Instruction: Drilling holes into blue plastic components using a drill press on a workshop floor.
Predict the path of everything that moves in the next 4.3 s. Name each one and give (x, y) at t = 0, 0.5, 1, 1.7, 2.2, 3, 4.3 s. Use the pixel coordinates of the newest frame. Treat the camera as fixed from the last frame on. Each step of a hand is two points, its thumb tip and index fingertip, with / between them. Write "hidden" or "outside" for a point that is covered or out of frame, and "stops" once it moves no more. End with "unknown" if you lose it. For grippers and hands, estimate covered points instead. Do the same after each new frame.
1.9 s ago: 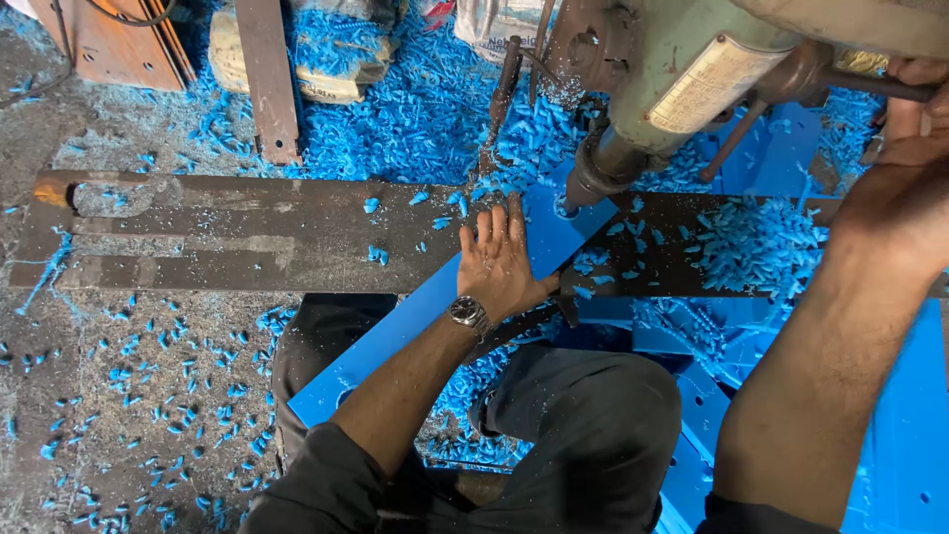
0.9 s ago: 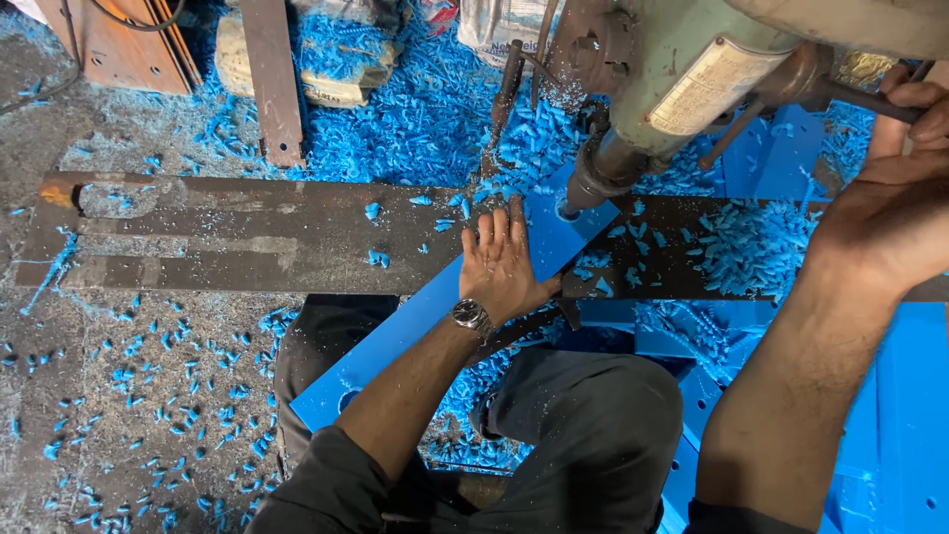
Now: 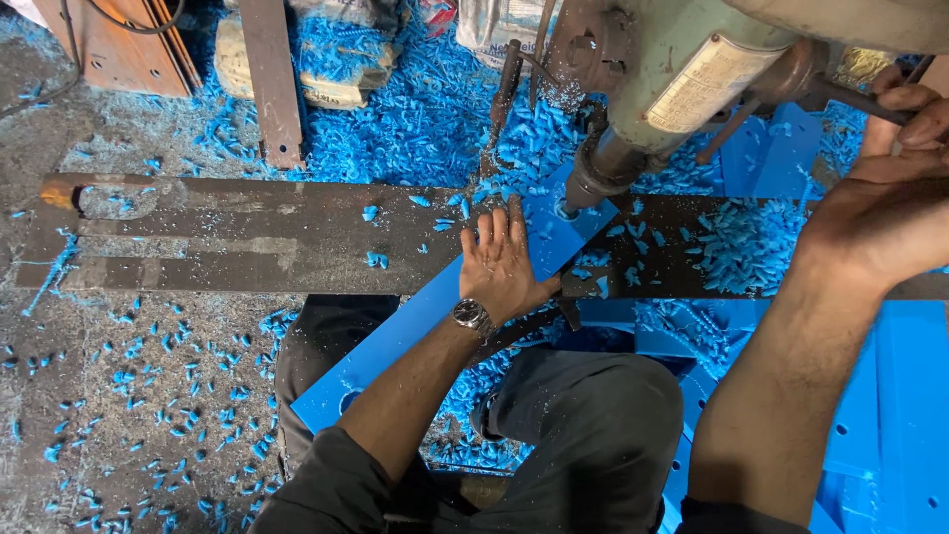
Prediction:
right hand: outside/(909, 162) outside/(905, 166) (945, 154)/(906, 117) (941, 156)/(897, 137) outside/(902, 160) outside/(911, 210) (801, 78)/(743, 107)

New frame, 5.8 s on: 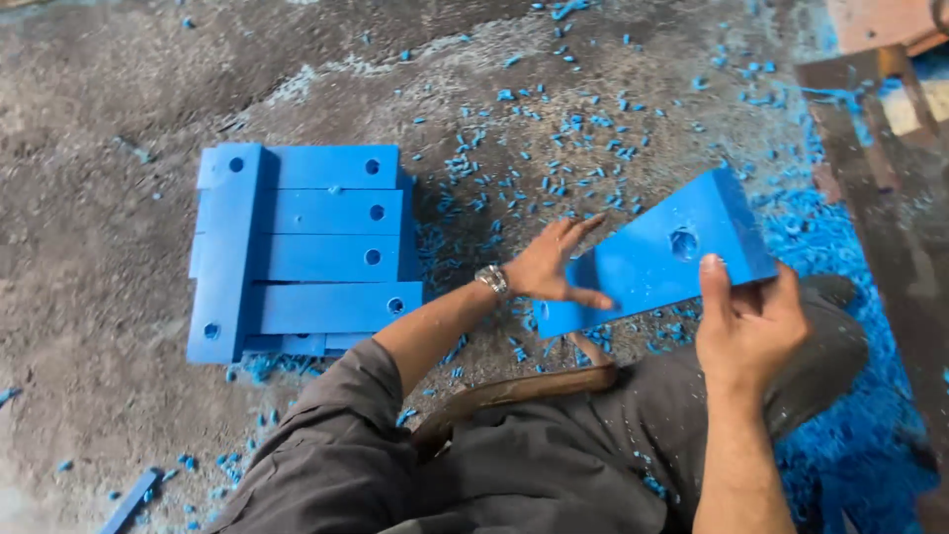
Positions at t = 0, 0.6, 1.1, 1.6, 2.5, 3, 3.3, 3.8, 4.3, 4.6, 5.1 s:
blue plastic bar with holes: (660, 255) (349, 197) (271, 237) (268, 231) (344, 244) hidden hidden hidden hidden hidden hidden
left hand: (601, 311)/(598, 218) (408, 246)/(343, 205) (328, 246)/(274, 235) (317, 278)/(245, 261) (617, 307)/(615, 292) outside outside/(825, 529) (779, 523)/(784, 506) outside outside outside
right hand: (718, 261)/(742, 258) (474, 340)/(479, 320) (511, 349)/(521, 347) (511, 345)/(522, 342) (611, 303)/(624, 289) outside outside outside outside outside outside

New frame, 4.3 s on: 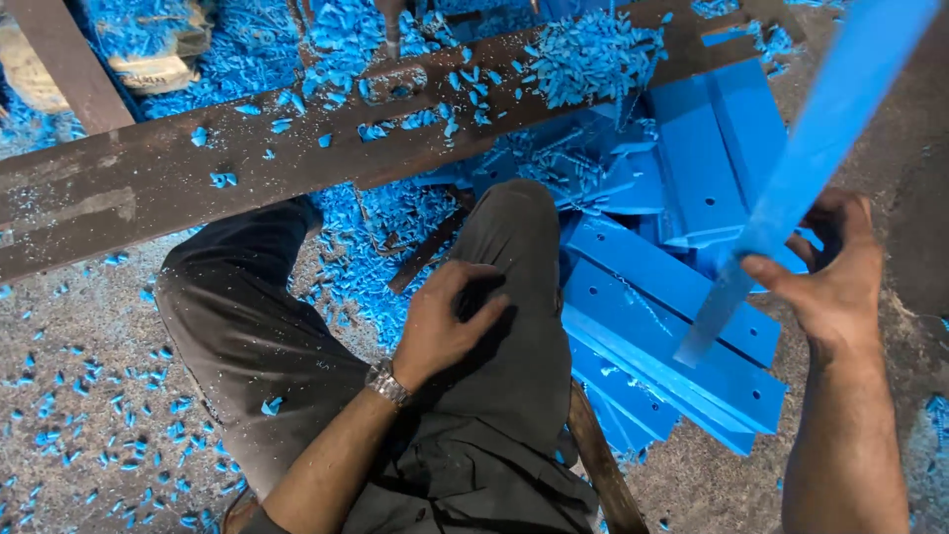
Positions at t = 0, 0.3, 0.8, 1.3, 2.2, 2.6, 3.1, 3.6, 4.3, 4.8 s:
blue plastic bar with holes: (808, 156) (750, 150) (632, 144) (314, 313) (126, 263) (182, 258) (189, 272) (232, 209) (281, 176) (284, 166)
left hand: (502, 304)/(491, 270) (585, 331)/(559, 261) (532, 316)/(496, 247) (348, 371)/(271, 298) (220, 306)/(110, 265) (268, 295)/(189, 227) (270, 314)/(201, 239) (316, 255)/(269, 171) (363, 200)/(313, 123) (397, 139)/(325, 73)
right hand: (731, 268)/(799, 200) (710, 226)/(735, 160) (639, 234)/(678, 174) (385, 292)/(379, 295) (337, 114)/(330, 85) (469, 94)/(481, 55) (415, 125)/(416, 83) (412, 136)/(413, 104) unknown

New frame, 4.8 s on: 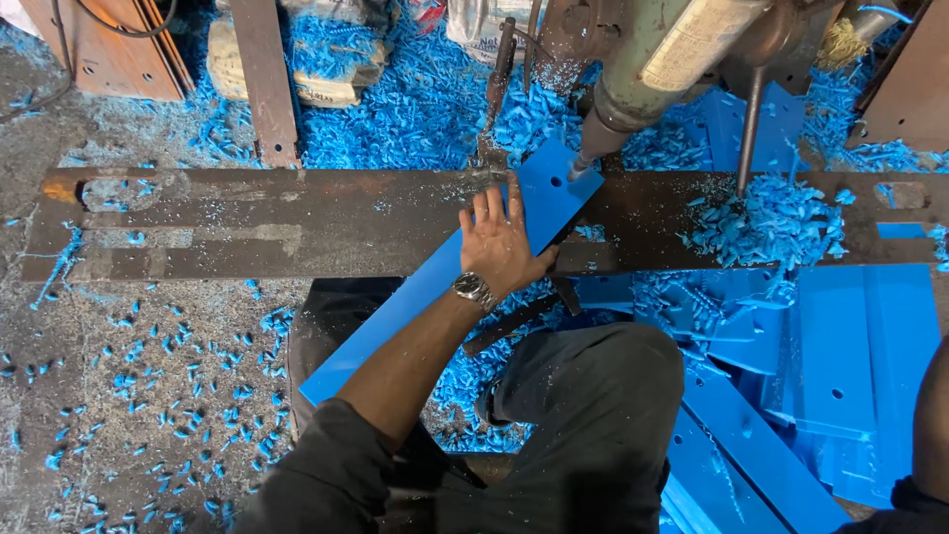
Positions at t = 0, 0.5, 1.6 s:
drill press feed handle: (768, 77) (787, 66) hidden

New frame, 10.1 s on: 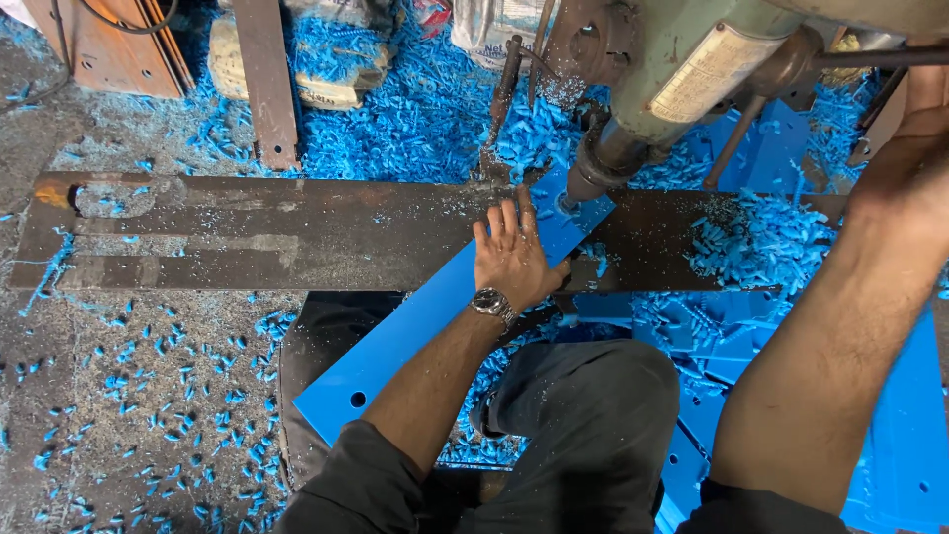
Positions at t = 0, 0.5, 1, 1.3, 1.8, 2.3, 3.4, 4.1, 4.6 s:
drill press feed handle: (830, 59) (830, 60) (830, 64) (831, 68) (830, 67) (826, 73) (827, 79) stops
right hand: outside outside outside/(948, 60) outside/(939, 102) outside/(942, 65) outside/(935, 79) outside/(927, 131) outside/(933, 130) outside/(912, 159)

